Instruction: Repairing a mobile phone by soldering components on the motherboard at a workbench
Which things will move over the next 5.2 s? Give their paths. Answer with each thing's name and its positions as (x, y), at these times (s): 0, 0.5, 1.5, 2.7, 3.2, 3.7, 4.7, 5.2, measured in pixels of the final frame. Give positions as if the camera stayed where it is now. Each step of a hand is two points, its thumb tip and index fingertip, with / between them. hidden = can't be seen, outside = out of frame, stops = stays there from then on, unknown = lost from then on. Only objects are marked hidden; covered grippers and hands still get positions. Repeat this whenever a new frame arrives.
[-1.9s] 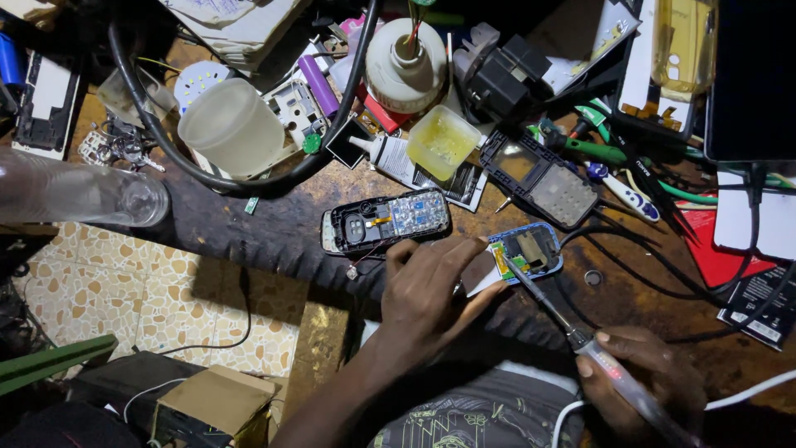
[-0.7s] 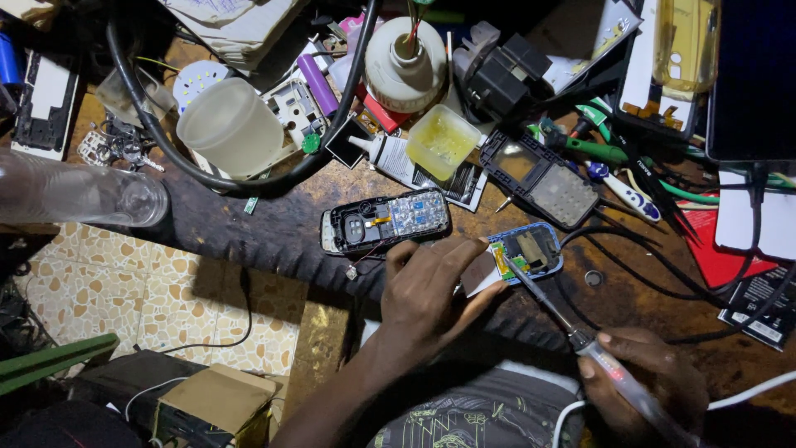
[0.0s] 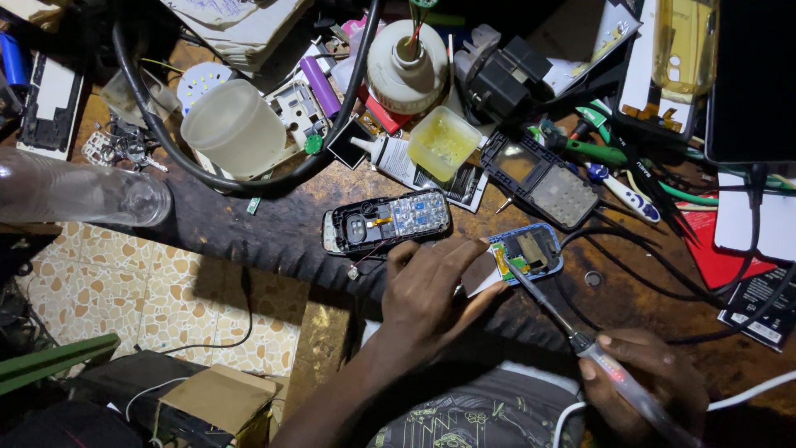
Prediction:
soldering iron with grey handle: (602, 357) (603, 358) (633, 363) hidden (740, 281) (712, 299) (689, 318) (687, 344)
blue phone with exposed circuit board: (507, 258) (508, 258) (508, 258) (537, 275) (522, 282) (522, 282) (516, 287) (516, 287)
black phone body with exposed keypad contacts: (387, 221) (387, 221) (387, 221) (387, 221) (387, 221) (387, 221) (321, 227) (382, 256)
left hand: (499, 281)/(482, 248) (502, 280)/(481, 248) (501, 286)/(505, 266) (531, 329)/(524, 265) (502, 356)/(500, 294) (515, 340)/(506, 279) (335, 270)/(299, 216) (386, 304)/(365, 238)
right hand: (587, 361)/(610, 340) (588, 366)/(611, 343) (635, 374)/(657, 353) unknown

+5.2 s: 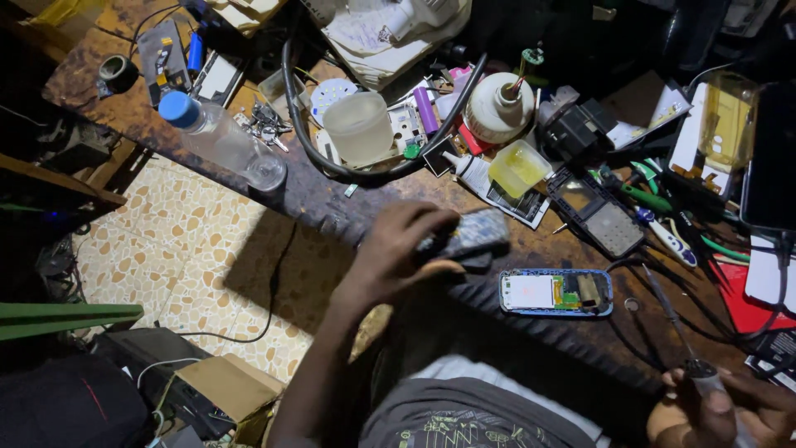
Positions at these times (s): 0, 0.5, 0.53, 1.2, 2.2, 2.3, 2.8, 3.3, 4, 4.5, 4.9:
soldering iron with grey handle: (704, 376) (692, 380) (695, 382) (695, 377) (707, 387) (715, 387) (723, 393) (724, 389) (722, 387) (720, 387) (713, 388)
black phone body with exposed keypad contacts: (456, 236) (479, 240) stops
silver and black glue tube: (498, 188) (498, 188) (509, 193) (472, 194) (503, 184) stops
black phone front cover with keypad: (596, 214) (596, 214) (596, 214) (596, 214) (596, 214) (596, 214) (577, 225) (574, 150) (611, 214) (599, 215) (599, 215)
left hand: (457, 269)/(452, 214) (487, 200)/(500, 163) (481, 189)/(497, 154) (427, 202)/(446, 159) (548, 231)/(576, 191) (589, 232)/(625, 200) (562, 219)/(588, 204) (569, 189)/(594, 119) (573, 216)/(588, 191) (516, 221)/(528, 210) (526, 209)/(532, 199)
right hand: (720, 390)/(730, 381) (707, 382)/(687, 371) (709, 388)/(702, 375) (708, 384)/(713, 368) (717, 396)/(731, 385) (723, 396)/(741, 391) (731, 402)/(748, 390) (734, 398)/(749, 387) (729, 401)/(746, 389) (730, 398)/(744, 388) (723, 398)/(740, 390)

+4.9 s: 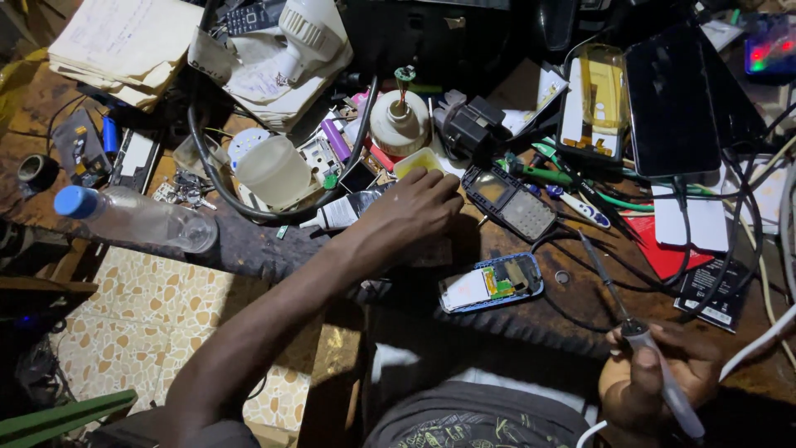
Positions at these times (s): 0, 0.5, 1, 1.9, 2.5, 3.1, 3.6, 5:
soldering iron with grey handle: (641, 341) (638, 339) (634, 339) (630, 341) (627, 339) (626, 337) (624, 339) (618, 340)
left hand: (445, 211)/(448, 201) (391, 214)/(397, 208) (391, 188)/(394, 178) (412, 177)/(410, 164) (415, 177)/(409, 157) (404, 188)/(401, 160) (431, 200)/(424, 144) (412, 191)/(427, 158)
right hand: (648, 349)/(665, 337) (643, 347)/(661, 332) (640, 347)/(655, 332) (635, 350)/(650, 330) (632, 347)/(646, 331) (628, 345)/(644, 327) (627, 349)/(643, 329) (620, 348)/(639, 326)

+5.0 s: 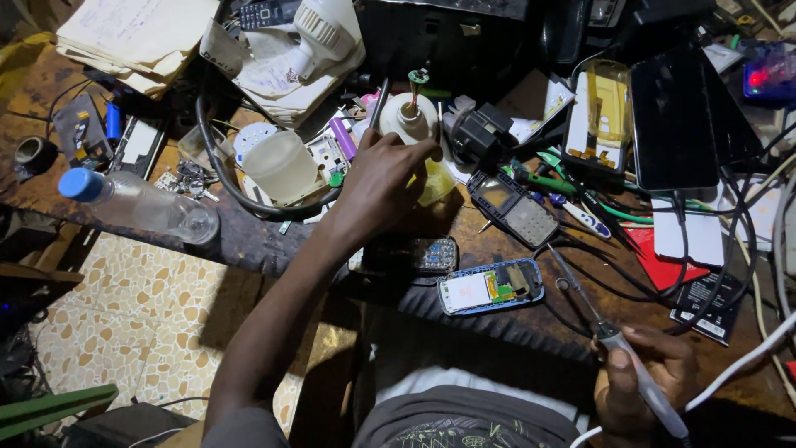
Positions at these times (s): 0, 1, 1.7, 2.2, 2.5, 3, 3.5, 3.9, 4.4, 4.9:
soldering iron with grey handle: (618, 348) (601, 377) (582, 365) stops
left hand: (420, 191)/(438, 159) (469, 310)/(478, 273) (473, 303)/(481, 272) (478, 302)/(483, 274) (472, 306)/(483, 273) (469, 308)/(485, 273) (470, 310)/(479, 274) (470, 306)/(478, 277) (471, 306)/(478, 275) (476, 302)/(484, 272)
right hand: (620, 356)/(639, 335) (590, 383)/(610, 360) (571, 368)/(586, 352) (572, 364)/(589, 354) (571, 370)/(585, 351) (568, 370)/(583, 352) (566, 373)/(582, 352) (565, 374)/(580, 355) (562, 374)/(578, 356) (568, 377)/(581, 353)

